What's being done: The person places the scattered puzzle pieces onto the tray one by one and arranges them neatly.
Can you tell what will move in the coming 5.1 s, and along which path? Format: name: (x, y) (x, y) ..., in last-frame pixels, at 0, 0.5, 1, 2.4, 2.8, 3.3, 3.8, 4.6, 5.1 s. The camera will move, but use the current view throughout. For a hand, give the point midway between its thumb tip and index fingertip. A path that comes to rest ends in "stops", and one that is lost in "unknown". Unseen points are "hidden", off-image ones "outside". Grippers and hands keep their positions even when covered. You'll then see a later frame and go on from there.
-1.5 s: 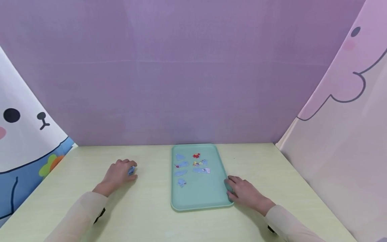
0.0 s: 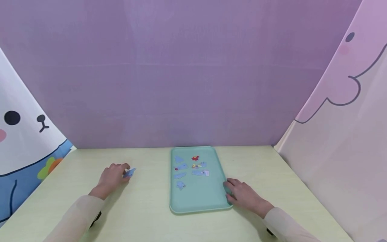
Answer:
blue puzzle piece: (129, 173) (130, 173) (136, 171) (177, 181) (185, 182) (194, 183) (200, 182) (204, 183) hidden
left hand: (128, 173) (128, 173) (134, 172) (175, 182) (183, 184) (192, 184) (198, 183) (200, 186) unknown

